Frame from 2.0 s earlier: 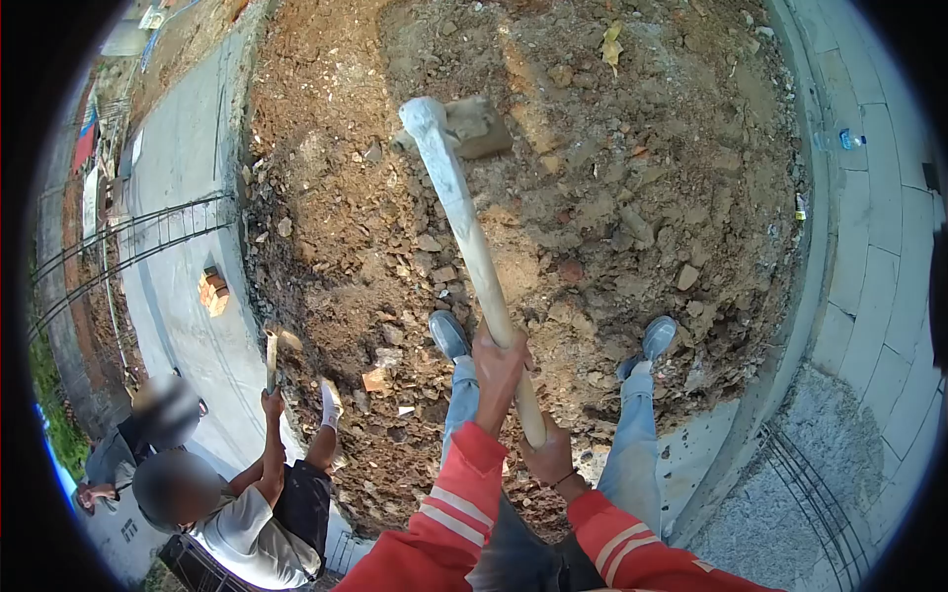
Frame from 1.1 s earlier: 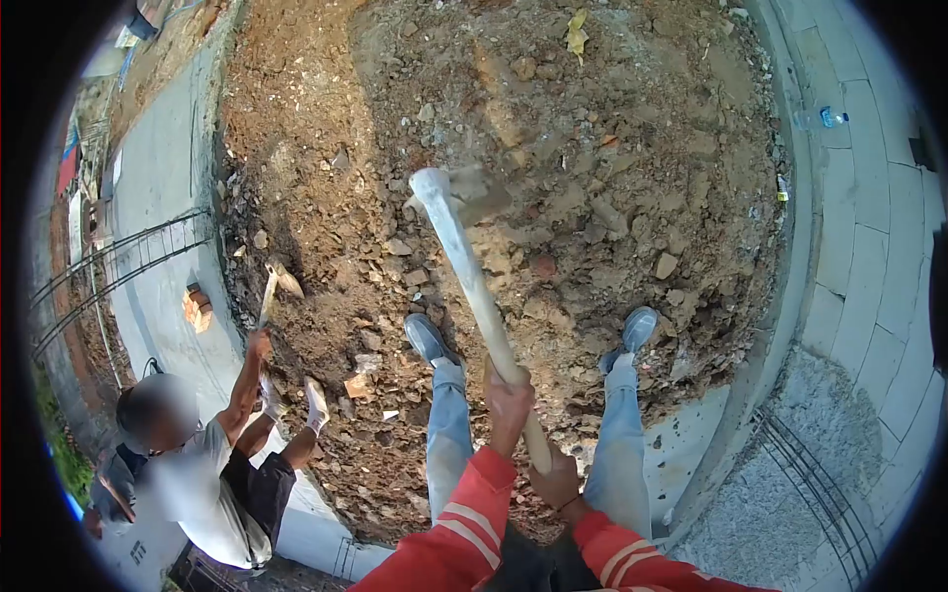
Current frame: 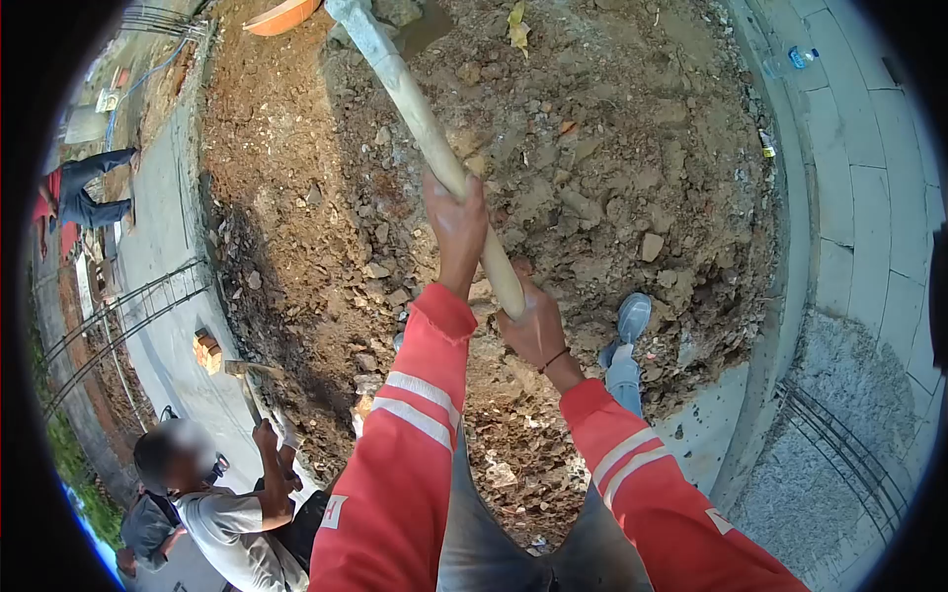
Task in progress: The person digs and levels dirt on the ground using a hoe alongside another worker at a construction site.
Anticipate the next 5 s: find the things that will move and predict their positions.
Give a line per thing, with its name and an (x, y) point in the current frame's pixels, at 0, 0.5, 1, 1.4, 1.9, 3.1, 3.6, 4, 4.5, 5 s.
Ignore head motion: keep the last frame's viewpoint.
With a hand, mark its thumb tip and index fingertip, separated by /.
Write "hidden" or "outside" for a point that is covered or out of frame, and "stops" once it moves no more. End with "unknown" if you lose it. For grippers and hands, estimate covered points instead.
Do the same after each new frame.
hoe with wooden handle: (419, 126) (531, 370) (421, 173) (551, 348) (539, 348) (546, 431) (557, 384) (576, 286) (587, 400) (584, 445)
left hand: (472, 169)/(454, 162) (562, 421)/(548, 412) (485, 230)/(467, 225) (558, 377)/(548, 372) (544, 370)/(539, 372) (557, 433)/(547, 431) (574, 403)/(562, 395) (590, 306)/(572, 286) (591, 399)/(577, 392) (612, 471)/(605, 467)
right hand: (504, 306)/(510, 281) (554, 513)/(562, 502) (504, 359)/(514, 336) (554, 465)/(558, 463) (525, 455)/(534, 452) (549, 524)/(556, 515) (550, 499)/(565, 488) (588, 366)/(595, 353) (599, 496)/(611, 482) (603, 533)/(612, 525)

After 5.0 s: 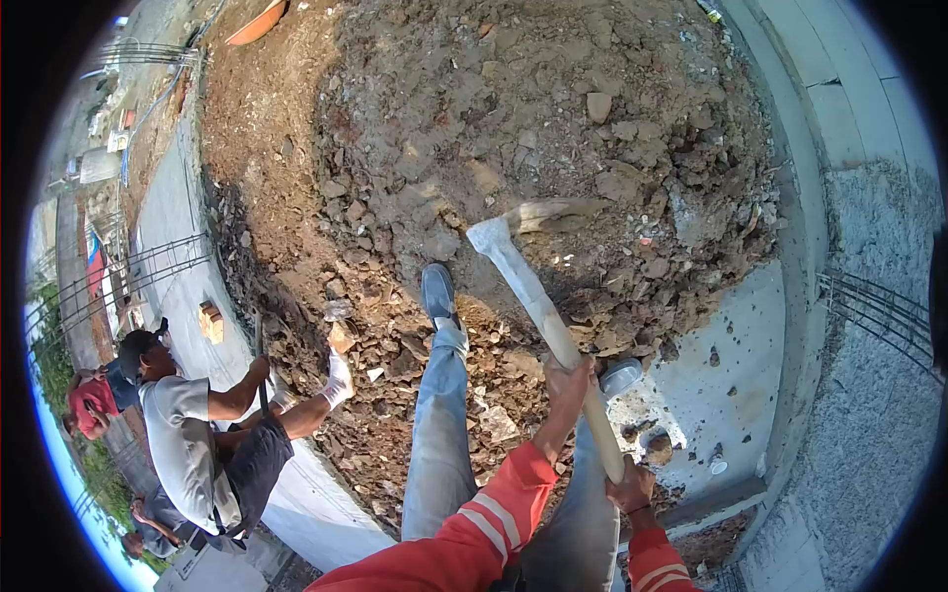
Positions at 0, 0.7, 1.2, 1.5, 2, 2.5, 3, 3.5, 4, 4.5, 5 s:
hoe with wooden handle: (551, 326) (453, 236) (488, 348) (358, 152) (483, 369) (347, 178) (458, 398) (286, 178) (468, 366) (345, 227) (513, 392)
left hand: (591, 352)/(582, 350) (479, 259)/(470, 254) (510, 368)/(502, 367) (381, 139)/(370, 139) (503, 384)/(493, 383) (373, 190)/(364, 189) (481, 415)/(471, 409) (306, 177)/(300, 173) (486, 384)/(474, 377) (374, 236)/(366, 234) (530, 412)/(517, 408)
right hand: (608, 474)/(621, 462) (443, 366)/(449, 370) (495, 516)/(506, 508) (427, 343)/(435, 322) (483, 507)/(495, 500) (406, 353)/(411, 333) (475, 523)/(489, 513) (366, 347)/(375, 319) (489, 506)/(499, 503) (416, 379)/(426, 357) (497, 518)/(504, 520)

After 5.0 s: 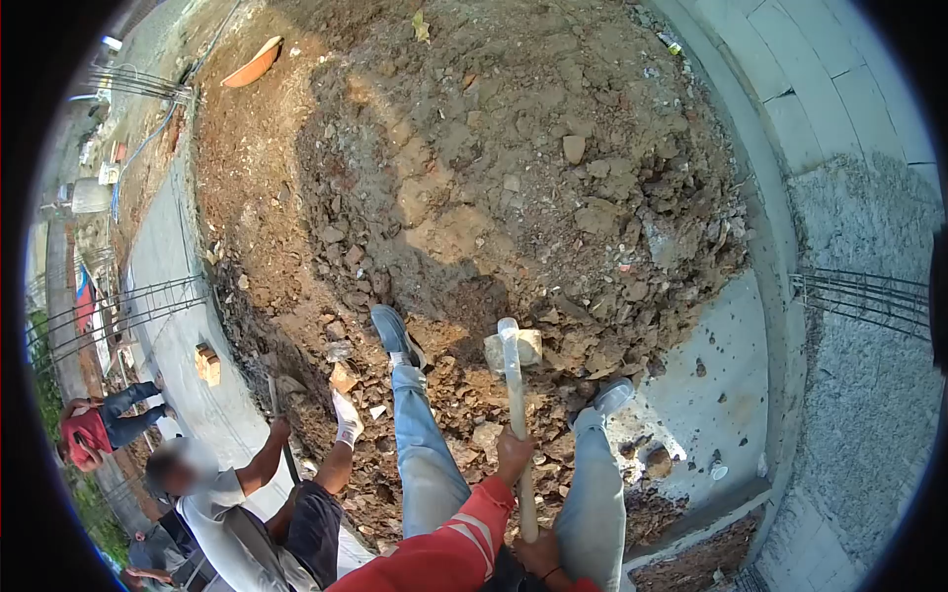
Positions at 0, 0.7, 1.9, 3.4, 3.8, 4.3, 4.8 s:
hoe with wooden handle: (517, 411) (367, 111) (565, 361) (543, 329) (602, 411) (506, 332) (544, 437)
left hand: (534, 430)/(520, 428) (398, 117)/(386, 118) (583, 370)/(574, 371) (552, 337)/(545, 342) (625, 415)/(619, 416) (524, 340)/(520, 344) (563, 440)/(561, 447)
right hand: (514, 528)/(521, 530) (426, 279)/(434, 256) (613, 482)/(619, 468) (587, 443)/(592, 430) (665, 503)/(666, 492) (556, 460)/(561, 445) (623, 524)/(630, 511)

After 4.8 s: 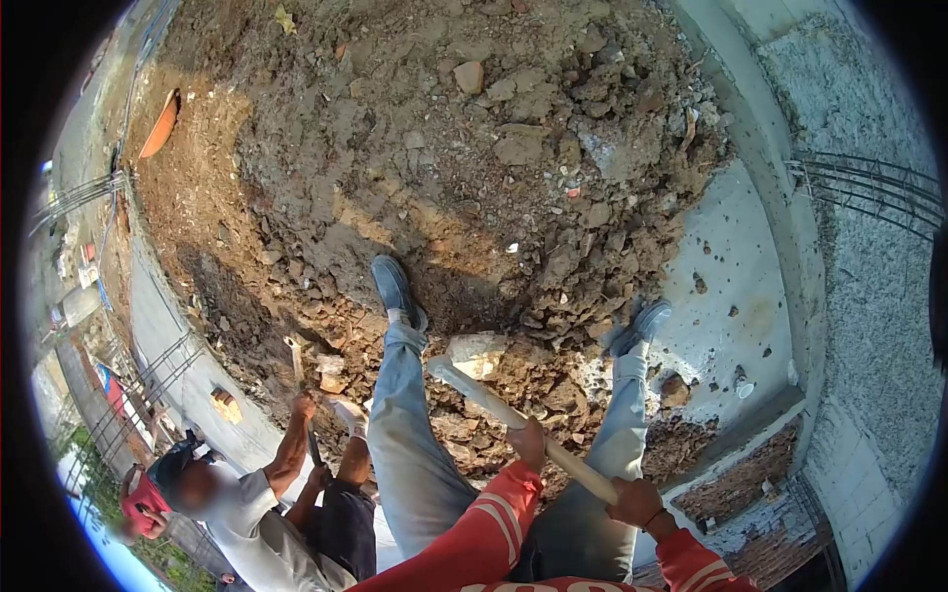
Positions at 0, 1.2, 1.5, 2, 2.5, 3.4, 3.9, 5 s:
hoe with wooden handle: (508, 416) (582, 263) (621, 317) (593, 142) (592, 286) (578, 310) (675, 335) (773, 354)
left hand: (534, 412)/(534, 419) (595, 267)/(565, 266) (652, 343)/(639, 336) (615, 147)/(598, 140) (632, 307)/(614, 301) (600, 316)/(594, 321) (691, 307)/(682, 307) (544, 499)/(525, 498)
right hand: (606, 505)/(615, 487) (653, 379)/(660, 360) (666, 444)/(677, 430) (663, 277)/(667, 257) (652, 419)/(660, 402) (657, 419)/(659, 406) (706, 418)/(717, 407) (773, 399)/(776, 401)

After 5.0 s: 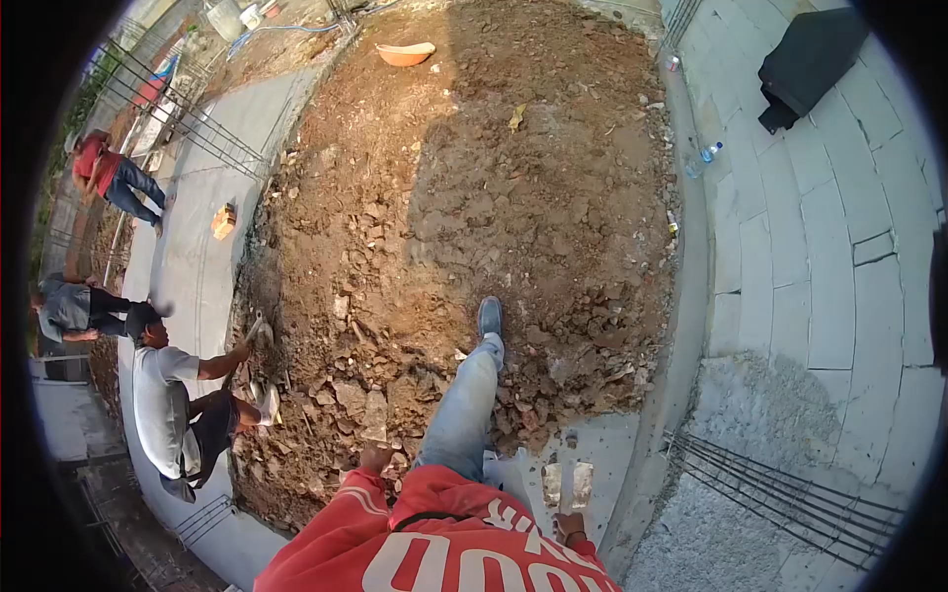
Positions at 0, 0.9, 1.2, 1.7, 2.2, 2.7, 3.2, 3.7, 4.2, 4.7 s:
hoe with wooden handle: (567, 485) (616, 246) (596, 102) (531, 143) (581, 117) (533, 164) (571, 150) (518, 182) (548, 178) (521, 168)
left hand: (395, 446)/(380, 441) (644, 234)/(635, 244) (647, 141)/(637, 154) (549, 175)/(537, 179) (586, 182)/(574, 179) (535, 210)/(527, 211) (554, 232)/(542, 229) (528, 228)/(519, 230) (536, 276)/(527, 269) (535, 213)/(530, 219)
right hand: (552, 512)/(553, 516) (634, 295)/(636, 295) (598, 118)/(601, 118) (525, 157)/(529, 160) (568, 140)/(573, 142) (524, 186)/(526, 188) (541, 180)/(547, 181) (510, 205)/(515, 208) (518, 189)/(524, 191) (516, 179)/(520, 182)

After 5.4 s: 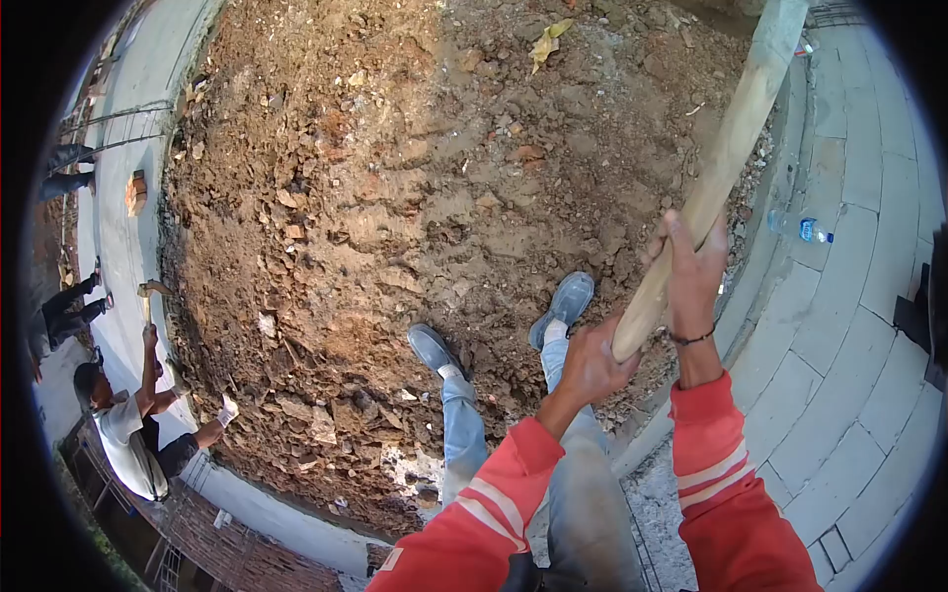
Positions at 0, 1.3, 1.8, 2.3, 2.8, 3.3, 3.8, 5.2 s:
hoe with wooden handle: (721, 170) (534, 384) (684, 138) (537, 365) (698, 193) (524, 385) (702, 220) (533, 337)
left hand: (635, 345)/(628, 307) (409, 504)/(405, 478) (653, 288)/(643, 269) (521, 517)/(511, 501) (611, 349)/(607, 319) (500, 512)/(492, 496) (591, 372)/(589, 335) (507, 487)/(491, 463)
right hand: (672, 209)/(682, 194) (455, 420)/(468, 419) (654, 160)/(663, 159) (516, 369)/(525, 369) (652, 192)/(665, 190) (500, 407)/(509, 404) (652, 233)/(661, 233) (500, 382)/(508, 378)

